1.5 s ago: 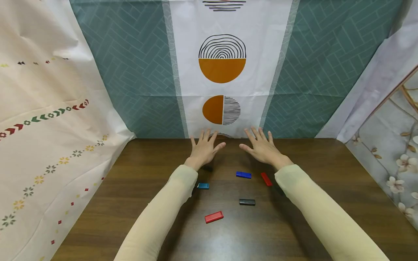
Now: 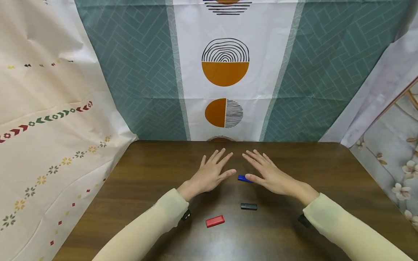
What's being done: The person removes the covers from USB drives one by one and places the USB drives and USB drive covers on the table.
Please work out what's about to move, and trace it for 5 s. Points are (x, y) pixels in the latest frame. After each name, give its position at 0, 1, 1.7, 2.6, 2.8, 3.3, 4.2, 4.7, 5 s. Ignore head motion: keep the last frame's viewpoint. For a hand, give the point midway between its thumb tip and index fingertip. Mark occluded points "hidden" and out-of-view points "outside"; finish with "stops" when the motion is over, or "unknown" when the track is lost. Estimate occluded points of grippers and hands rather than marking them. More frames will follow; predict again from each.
dark gray USB drive: (251, 207) (251, 207) (251, 207) (251, 207) (251, 207) (251, 207) (252, 207) (251, 202) (250, 197)
dark gray USB cover: (244, 206) (244, 206) (244, 206) (244, 206) (244, 206) (244, 206) (244, 208) (244, 202) (243, 197)
right hand: (243, 165) (250, 179) (249, 189) (249, 204) (249, 205) (249, 208) (251, 209) (251, 204) (250, 199)

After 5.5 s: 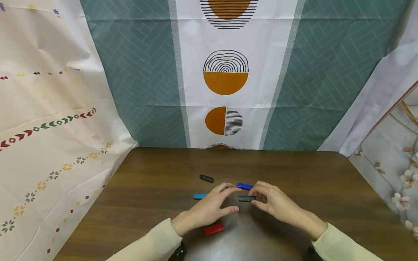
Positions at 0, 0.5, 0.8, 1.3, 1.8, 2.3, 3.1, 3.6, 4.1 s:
dark gray USB drive: (249, 199) (248, 196) (248, 195) (245, 190) (241, 184) (239, 179) (238, 180) (240, 181) (240, 183)
dark gray USB cover: (241, 199) (240, 196) (240, 195) (237, 190) (232, 184) stops
left hand: (238, 199) (237, 195) (237, 194) (237, 189) (233, 185) stops
right hand: (249, 202) (248, 199) (247, 198) (244, 192) (240, 187) (238, 183) stops

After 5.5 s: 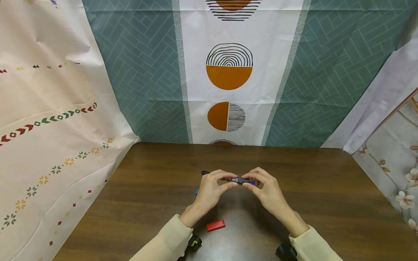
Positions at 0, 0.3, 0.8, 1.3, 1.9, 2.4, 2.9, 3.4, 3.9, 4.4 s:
dark gray USB drive: (244, 181) (244, 181) (246, 178) (246, 178) (246, 179) (247, 178) (246, 173) (240, 166) (233, 160) (228, 159)
dark gray USB cover: (234, 180) (234, 180) (232, 178) (231, 177) (231, 178) (231, 176) (229, 171) (222, 164) (215, 159) (211, 157)
left hand: (236, 182) (236, 182) (233, 179) (233, 178) (233, 179) (233, 178) (231, 172) (222, 164) (215, 161) (211, 158)
right hand: (241, 183) (241, 183) (245, 180) (245, 180) (245, 181) (246, 180) (245, 175) (238, 168) (231, 161) (226, 160)

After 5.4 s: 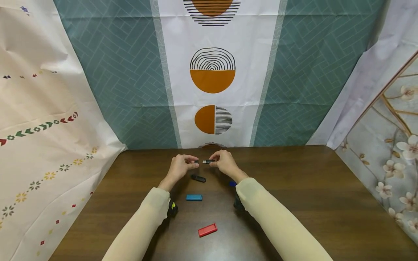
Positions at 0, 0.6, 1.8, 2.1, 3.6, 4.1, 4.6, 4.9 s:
dark gray USB drive: (209, 162) (208, 166) (203, 170) (203, 170) stops
dark gray USB cover: (197, 162) (195, 165) (194, 169) stops
left hand: (196, 163) (194, 167) (194, 171) (194, 171) (193, 172) (192, 175) stops
right hand: (208, 163) (207, 167) (202, 171) (203, 171) (198, 175) (197, 178) stops

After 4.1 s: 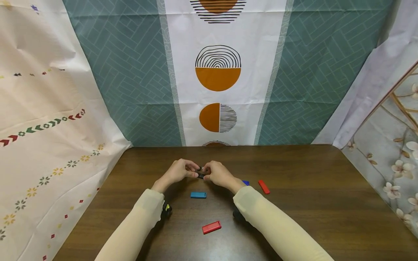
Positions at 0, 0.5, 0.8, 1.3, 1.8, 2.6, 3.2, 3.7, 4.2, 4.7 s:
black USB drive with red trim: (202, 176) (203, 175) (204, 176) (205, 173) (211, 171) (230, 172) (235, 175) stops
black USB cover: (198, 174) (198, 173) (199, 174) (199, 172) (204, 170) (221, 172) (227, 175) stops
left hand: (196, 173) (196, 173) (196, 174) (197, 172) (202, 171) (219, 172) (226, 178) stops
right hand: (201, 176) (200, 178) (200, 178) (203, 174) (210, 173) (226, 173) (231, 177) (234, 177) stops

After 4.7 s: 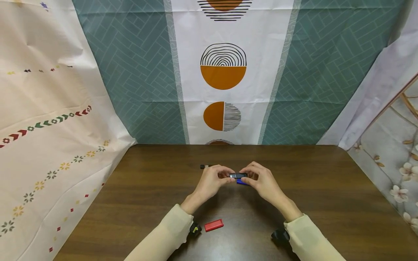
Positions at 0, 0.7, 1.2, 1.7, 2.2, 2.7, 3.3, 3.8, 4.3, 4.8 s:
black USB drive with red trim: (241, 175) (242, 175) (243, 175) (243, 173) (245, 171) (244, 166) (242, 161) (241, 159) (240, 163) (240, 166)
black USB cover: (233, 175) (232, 175) (233, 175) (230, 173) (229, 171) (227, 166) (225, 162) (225, 161) (226, 164) (228, 165)
left hand: (233, 177) (232, 177) (232, 177) (230, 175) (229, 173) (227, 168) (225, 162) (225, 161) (225, 165) (227, 166)
right hand: (239, 177) (239, 177) (240, 176) (242, 175) (244, 173) (243, 168) (241, 163) (240, 161) (240, 164) (239, 167)

